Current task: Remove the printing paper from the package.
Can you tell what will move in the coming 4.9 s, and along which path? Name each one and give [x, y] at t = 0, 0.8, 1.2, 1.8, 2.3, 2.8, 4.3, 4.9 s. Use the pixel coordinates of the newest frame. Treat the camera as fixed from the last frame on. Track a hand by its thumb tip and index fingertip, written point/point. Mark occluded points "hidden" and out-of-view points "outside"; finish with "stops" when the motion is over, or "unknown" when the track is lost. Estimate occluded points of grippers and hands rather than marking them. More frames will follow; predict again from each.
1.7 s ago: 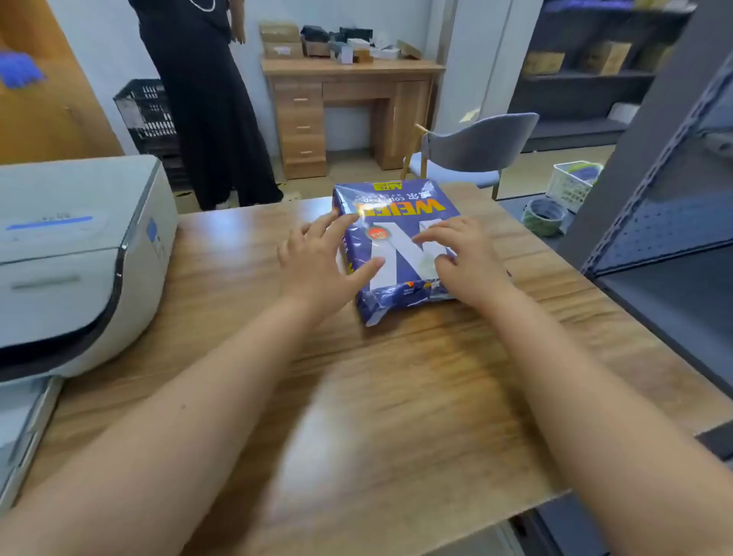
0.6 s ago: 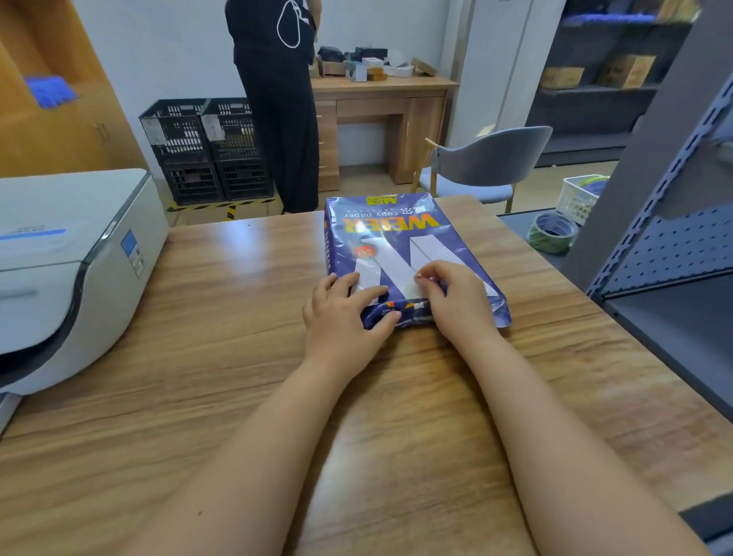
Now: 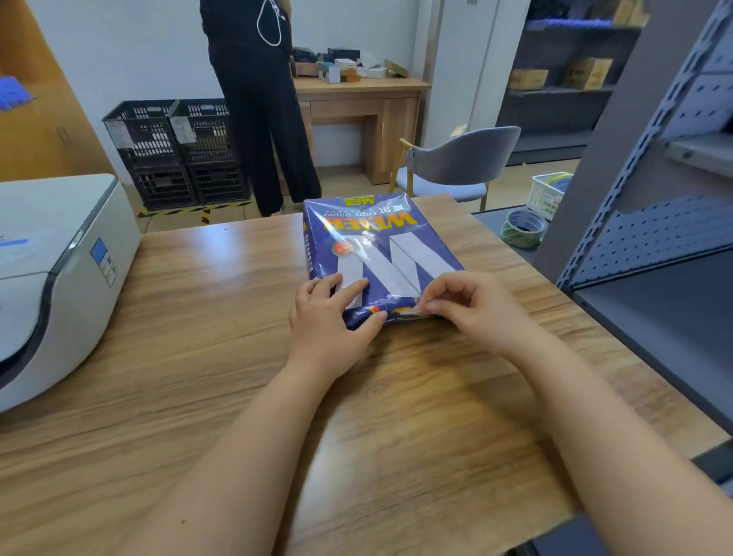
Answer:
blue copy paper package: [380, 252] [377, 255] [376, 252] [377, 250] [376, 248] [377, 249] [374, 249] [374, 276]
stack of white printing paper: hidden hidden [388, 306] [386, 302] [384, 301] [384, 300] [395, 306] [443, 359]
left hand: [381, 310]/[364, 280] [368, 315]/[368, 287] [370, 291]/[369, 288] [359, 303]/[368, 302] [362, 300]/[366, 297] [374, 311]/[366, 298] [368, 319]/[385, 306] [396, 392]/[390, 388]
right hand: [428, 306]/[421, 308] [437, 259]/[430, 255] [413, 301]/[390, 299] [404, 289]/[399, 291] [394, 298]/[394, 293] [396, 293]/[395, 291] [420, 305]/[412, 299] [493, 355]/[482, 346]

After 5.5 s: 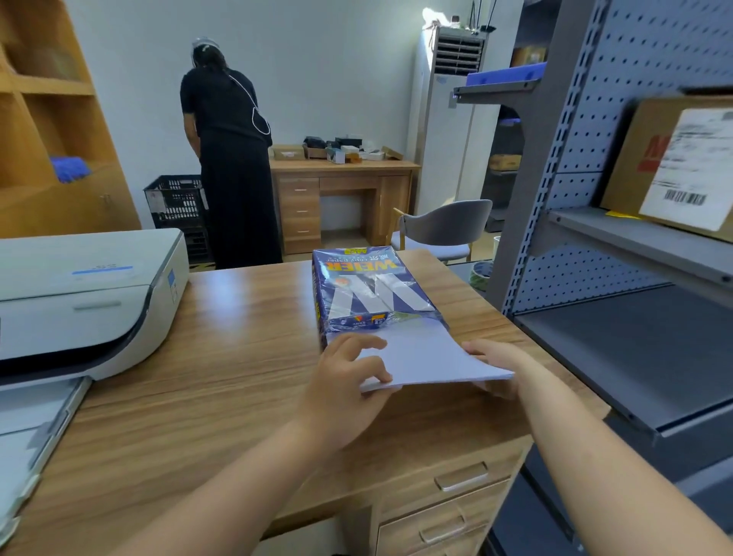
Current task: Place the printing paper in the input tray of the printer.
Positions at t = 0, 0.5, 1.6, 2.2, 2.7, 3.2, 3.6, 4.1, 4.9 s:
stack of white printing paper: [412, 353] [403, 348] [405, 384] [397, 393] [299, 369] [154, 363] [38, 387] outside outside
left hand: [397, 381]/[382, 382] [313, 332]/[315, 319] [332, 374]/[332, 382] [305, 381]/[307, 377] [211, 357]/[219, 349] [43, 357]/[63, 352] outside outside outside
right hand: [462, 352]/[461, 363] [460, 343]/[457, 340] [478, 373]/[468, 369] [483, 385]/[473, 377] [382, 370]/[386, 349] [239, 356]/[243, 336] [144, 366]/[142, 348] [10, 436]/[3, 414] outside

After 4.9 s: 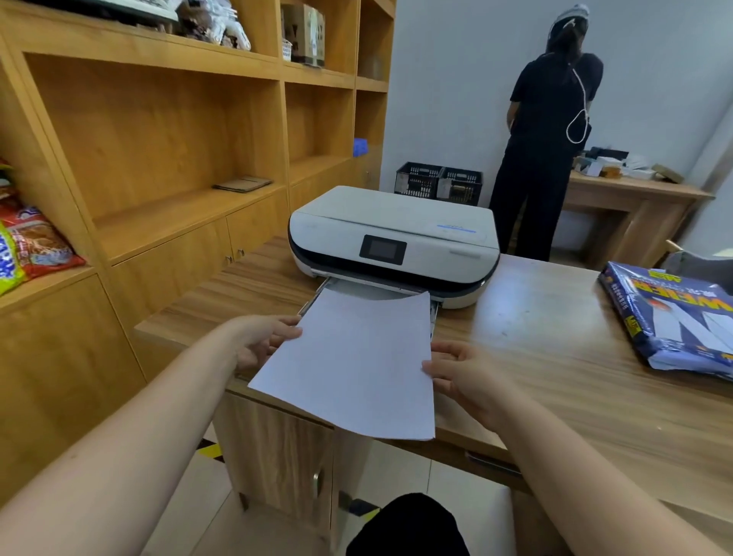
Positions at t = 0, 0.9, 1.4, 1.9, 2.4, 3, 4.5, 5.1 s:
stack of white printing paper: [361, 358] [351, 340] [358, 334] [359, 332] [361, 331] [365, 317] [372, 309] [365, 317]
left hand: [302, 338]/[304, 326] [293, 320]/[293, 326] [294, 322]/[295, 324] [275, 353]/[278, 344] [280, 347]/[284, 340] [283, 345]/[292, 329] [303, 322]/[306, 325] [280, 305]/[284, 303]
right hand: [418, 369]/[424, 347] [408, 368]/[409, 361] [396, 385]/[393, 376] [395, 378]/[391, 371] [399, 381]/[393, 381] [403, 348]/[401, 354] [413, 337]/[399, 344] [448, 325]/[436, 335]

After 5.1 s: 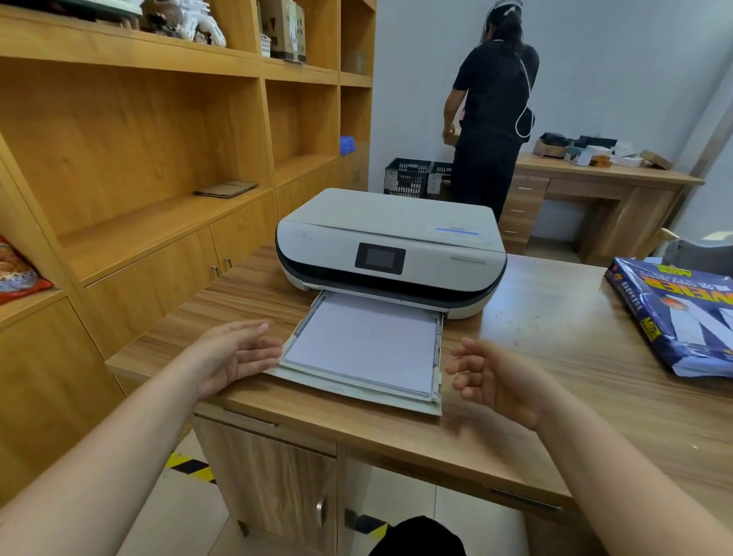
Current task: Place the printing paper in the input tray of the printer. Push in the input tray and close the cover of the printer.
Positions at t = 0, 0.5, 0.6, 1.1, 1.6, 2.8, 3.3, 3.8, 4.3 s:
left hand: [270, 329]/[274, 326] [269, 277]/[295, 284] [280, 282]/[303, 291] [290, 283]/[309, 296] [298, 294]/[313, 306] [295, 297]/[312, 296] [327, 313]/[335, 288] [361, 396]/[362, 336] [364, 394]/[364, 333]
right hand: [459, 344]/[446, 355] [461, 310]/[452, 314] [462, 311]/[452, 314] [457, 313]/[447, 319] [456, 318]/[448, 323] [455, 320]/[447, 321] [418, 346]/[422, 306] [361, 399]/[367, 332] [368, 397]/[381, 325]

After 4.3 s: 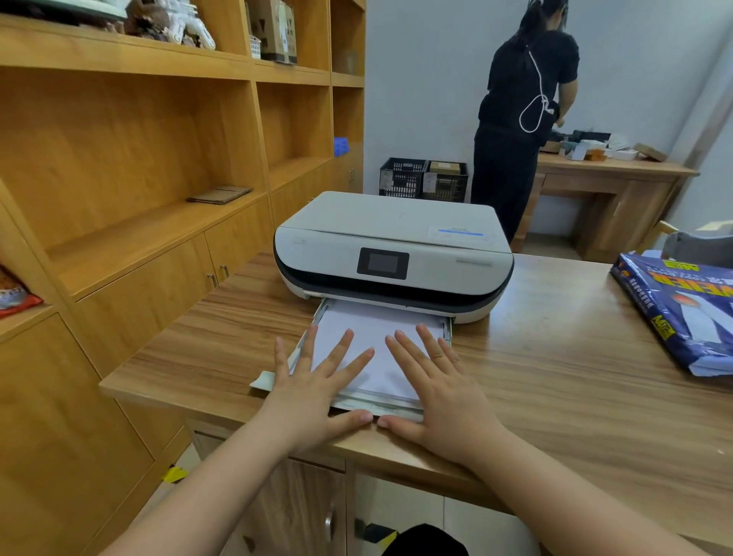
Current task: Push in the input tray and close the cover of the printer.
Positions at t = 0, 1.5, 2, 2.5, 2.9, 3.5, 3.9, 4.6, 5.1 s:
light gray printer input tray: [364, 404] [372, 378] [377, 365] [381, 351] [384, 348] [390, 340] [391, 333] [395, 320] [397, 315]
left hand: [374, 409]/[371, 345] [376, 374]/[375, 311] [379, 359]/[377, 300] [384, 344]/[383, 292] [384, 341]/[382, 288] [386, 332]/[385, 282] [388, 325]/[386, 273] [391, 314]/[385, 258] [392, 310]/[389, 250]
right hand: [378, 413]/[389, 336] [390, 376]/[398, 341] [393, 361]/[402, 332] [395, 350]/[405, 325] [396, 345]/[406, 322] [401, 334]/[405, 297] [402, 327]/[410, 279] [405, 317]/[415, 255] [407, 312]/[416, 243]

